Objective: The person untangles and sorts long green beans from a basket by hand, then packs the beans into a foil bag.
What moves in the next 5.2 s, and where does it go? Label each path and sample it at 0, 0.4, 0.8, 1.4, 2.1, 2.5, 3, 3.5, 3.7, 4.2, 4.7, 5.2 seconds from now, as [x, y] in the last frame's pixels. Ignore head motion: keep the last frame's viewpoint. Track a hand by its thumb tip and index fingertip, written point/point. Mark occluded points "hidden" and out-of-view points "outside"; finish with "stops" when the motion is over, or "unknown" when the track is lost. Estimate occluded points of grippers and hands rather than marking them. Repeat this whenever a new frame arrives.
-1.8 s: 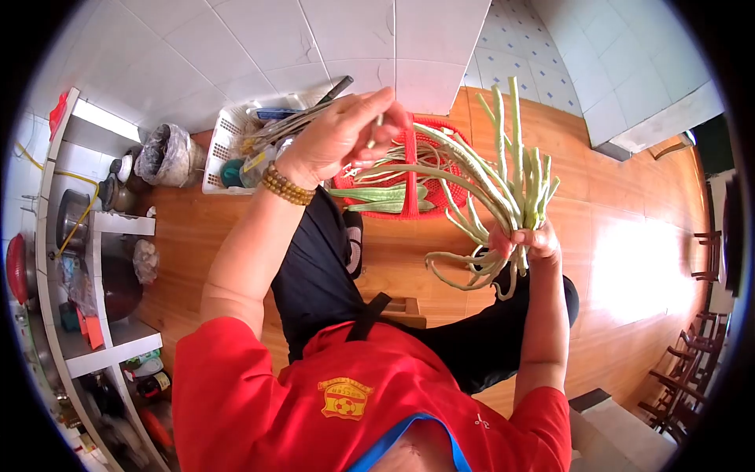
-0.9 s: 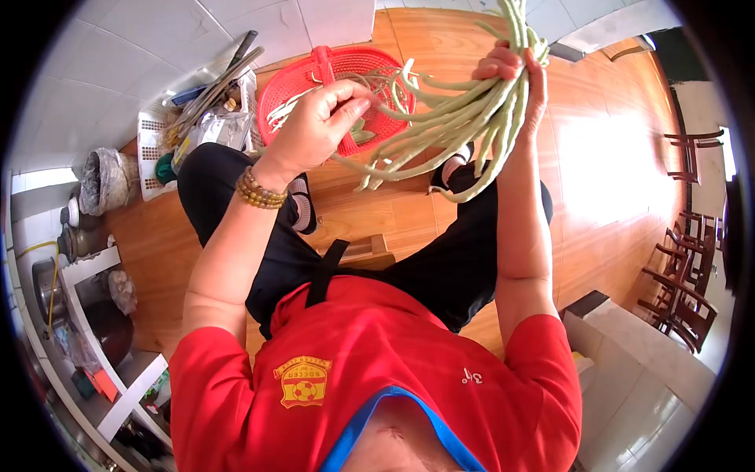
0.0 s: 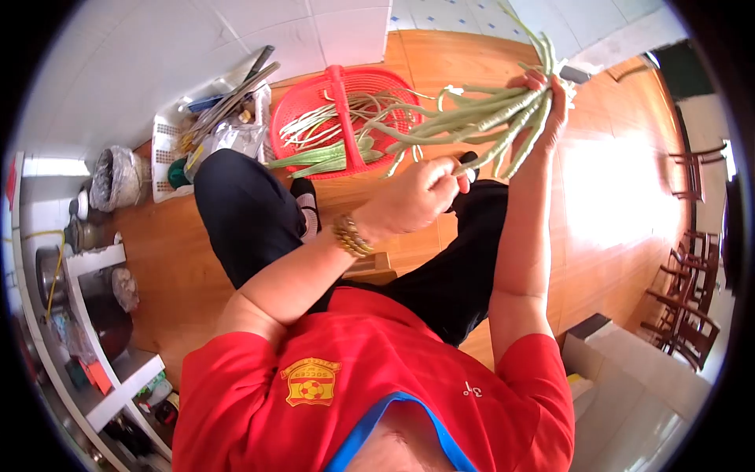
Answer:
loose bunch of long green beans: [519, 104] [513, 102] [521, 136] [532, 133] [543, 136] [535, 132] [521, 131] [531, 135] [528, 135] [523, 133] [506, 105] [437, 101]
small snapped-off bean tips: hidden hidden hidden hidden hidden [463, 196] [408, 175] [366, 161] [359, 166] [259, 197] [195, 223] [157, 241]
left hand: [457, 182]/[459, 194] [423, 187]/[435, 194] [355, 164]/[376, 172] [364, 220]/[377, 230] [434, 159]/[437, 162] [482, 187]/[473, 196] [437, 144]/[450, 151] [369, 140]/[388, 148] [362, 144]/[379, 155] [364, 160]/[361, 172] [180, 150]/[184, 163] [143, 239]/[143, 234]
right hand: [558, 80]/[544, 85] [569, 85]/[558, 89] [599, 104]/[586, 95] [608, 115]/[596, 111] [601, 111]/[581, 88] [590, 107]/[565, 80] [586, 106]/[564, 82] [594, 108]/[576, 88] [592, 105]/[573, 87] [580, 99]/[563, 86] [560, 78]/[548, 77] [485, 56]/[475, 65]

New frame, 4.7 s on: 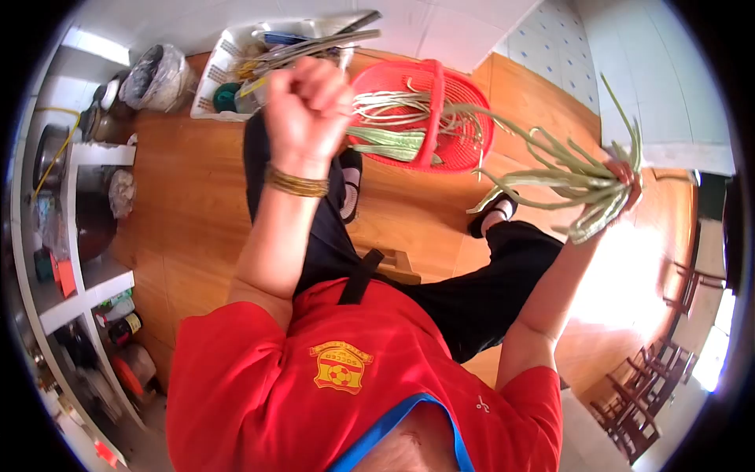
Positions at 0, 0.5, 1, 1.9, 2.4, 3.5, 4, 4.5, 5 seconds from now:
loose bunch of long green beans: [599, 186] [537, 148] [650, 152] [507, 216] [508, 217] [518, 203] stops
looped bundle of long green beans: [401, 110] [401, 110] [401, 110] [431, 109] [418, 114] [429, 97] [382, 55] [472, 5] [487, 88]
small snapped-off bean tips: [242, 155] [186, 158] hidden hidden hidden hidden hidden hidden hidden
left hand: [300, 72]/[297, 89] [170, 150]/[172, 145] [167, 75]/[172, 79] [422, 109]/[432, 90] [435, 134]/[436, 94] [432, 92]/[429, 85] [379, 51]/[381, 43] [465, 0]/outside [521, 51]/[514, 40]
right hand: [638, 180]/[629, 175] [584, 128]/[572, 130] [658, 155]/[655, 152] [492, 246]/[504, 248] [493, 241]/[506, 242] [516, 225]/[524, 224] [562, 132]/[564, 116] [492, 36]/[484, 7] [497, 83]/[493, 69]

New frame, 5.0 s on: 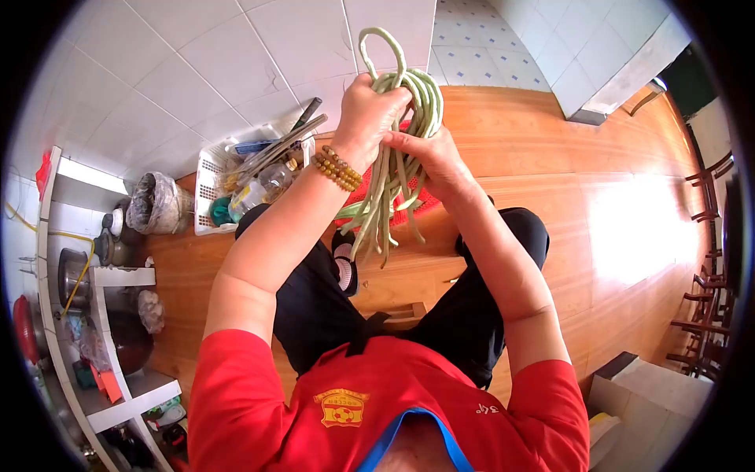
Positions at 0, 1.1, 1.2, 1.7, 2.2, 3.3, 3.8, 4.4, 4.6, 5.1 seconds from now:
looped bundle of long green beans: [401, 136] [442, 128] [449, 128] [446, 129] [453, 114] [482, 153] [475, 154] [466, 140] [480, 156] [469, 155]
silver foil bag: [285, 199] [285, 199] [285, 199] [285, 199] [285, 199] [295, 272] [262, 273] [386, 98] [434, 123] [430, 118]
left hand: [405, 91]/[398, 85] [349, 35]/[346, 68] [372, 54]/[366, 82] [417, 107]/[419, 114] [424, 100]/[421, 91] [272, 266]/[269, 264] [237, 269]/[241, 267] [372, 78]/[373, 69] [440, 112]/[422, 95] [471, 142]/[460, 129]
right hand: [391, 133]/[392, 119] [449, 110]/[431, 112] [458, 105]/[437, 106] [449, 110]/[440, 106] [443, 98]/[430, 95] [473, 120]/[469, 127] [460, 121]/[461, 125] [465, 124]/[456, 121] [488, 128]/[476, 124] [475, 130]/[468, 128]

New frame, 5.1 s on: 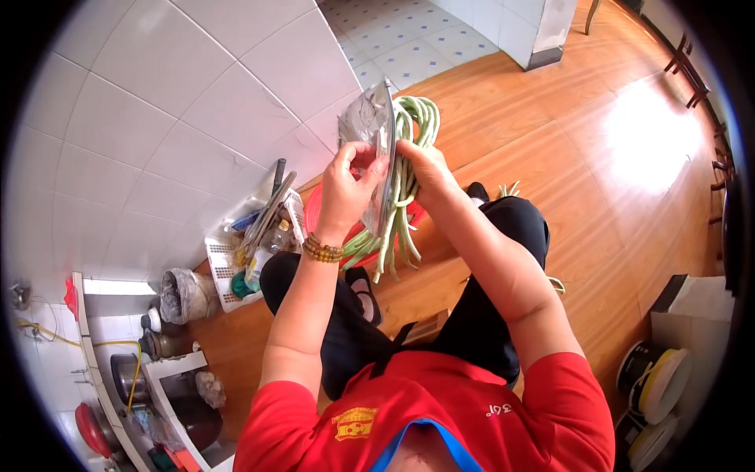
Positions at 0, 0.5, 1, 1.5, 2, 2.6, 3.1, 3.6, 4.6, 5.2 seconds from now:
looped bundle of long green beans: [405, 168] [405, 173] [401, 176] [388, 182] [397, 204] [397, 208] [389, 205] [387, 211] [399, 207] [402, 220]
silver foil bag: [370, 142] [372, 146] [369, 162] [358, 197] [344, 171] [320, 143] [344, 154] [375, 151] [369, 142] [389, 150]
left hand: [387, 161]/[375, 151] [388, 171]/[377, 161] [361, 164]/[358, 166] [363, 167]/[352, 169] [338, 173]/[334, 172] [341, 185]/[338, 178] [334, 182]/[332, 173] [359, 192]/[346, 184] [359, 207]/[356, 200] [375, 221]/[371, 211]
right hand: [395, 144]/[391, 143] [395, 148]/[393, 147] [392, 149]/[389, 153] [376, 168]/[370, 173] [376, 199]/[385, 196] [379, 208]/[381, 209] [384, 222]/[371, 212] [383, 234]/[368, 208] [389, 167]/[380, 177] [398, 135]/[386, 131]

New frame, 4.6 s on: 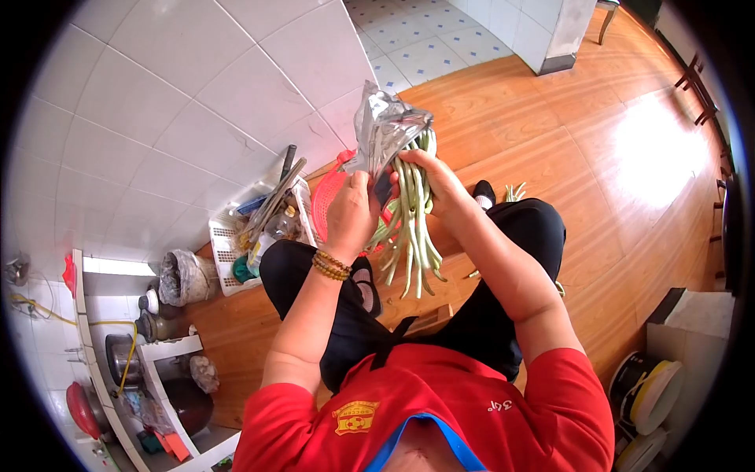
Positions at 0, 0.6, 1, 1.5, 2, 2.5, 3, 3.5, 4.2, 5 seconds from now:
looped bundle of long green beans: [412, 195] [413, 209] [397, 222] [377, 228] [365, 224] [379, 237] [398, 251] [405, 258] [421, 254] [401, 183]
silver foil bag: [387, 130] [405, 137] [398, 153] [375, 158] [356, 172] [390, 217] [404, 251] [425, 238] [433, 236] [408, 196]
left hand: [372, 192]/[370, 185] [387, 207]/[384, 197] [385, 217]/[384, 210] [352, 208]/[377, 205] [366, 223]/[357, 210] [375, 251]/[367, 232] [402, 257]/[384, 247] [414, 259]/[412, 266] [416, 244]/[420, 245] [408, 191]/[397, 193]
right hand: [404, 155]/[395, 164] [415, 125]/[403, 121] [417, 141]/[402, 128] [377, 159]/[380, 153] [380, 203]/[384, 193] [391, 247]/[376, 208] [411, 258]/[414, 246] [426, 253]/[422, 244] [426, 249]/[424, 245] [415, 191]/[407, 176]

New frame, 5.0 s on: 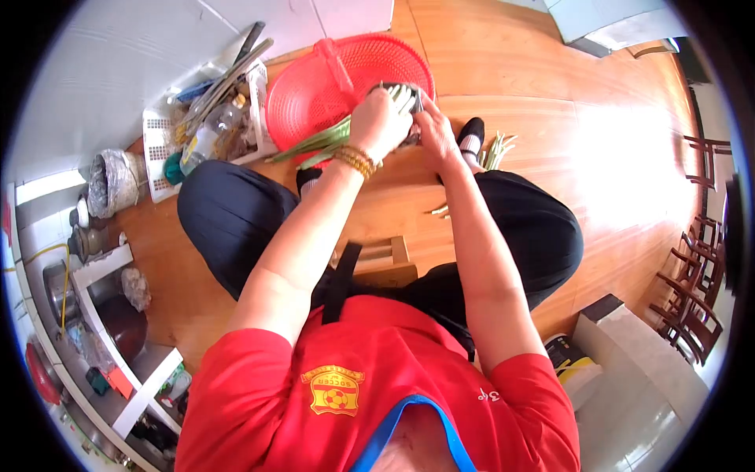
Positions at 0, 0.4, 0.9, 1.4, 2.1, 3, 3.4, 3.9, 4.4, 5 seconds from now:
looped bundle of long green beans: [400, 98] [400, 60] [409, 66] [403, 67] [404, 67] [407, 84] [396, 91] [397, 94] [402, 112] [396, 120]
silver foil bag: [403, 116] [398, 79] [403, 76] [400, 85] [414, 85] [410, 87] [403, 95] [396, 100] [391, 97] [384, 97]
left hand: [407, 111]/[390, 109] [398, 65]/[391, 67] [414, 79]/[403, 69] [408, 76]/[396, 68] [412, 71]/[411, 74] [407, 92]/[396, 83] [398, 107]/[392, 108] [408, 112]/[399, 93] [399, 120]/[392, 112] [386, 117]/[380, 117]
right hand: [414, 113]/[408, 91] [404, 70]/[397, 62] [422, 78]/[424, 83] [420, 83]/[420, 82] [411, 106]/[408, 105] [429, 101]/[429, 97] [422, 89]/[419, 87] [413, 86]/[413, 87] [421, 95]/[418, 93] [412, 101]/[400, 99]

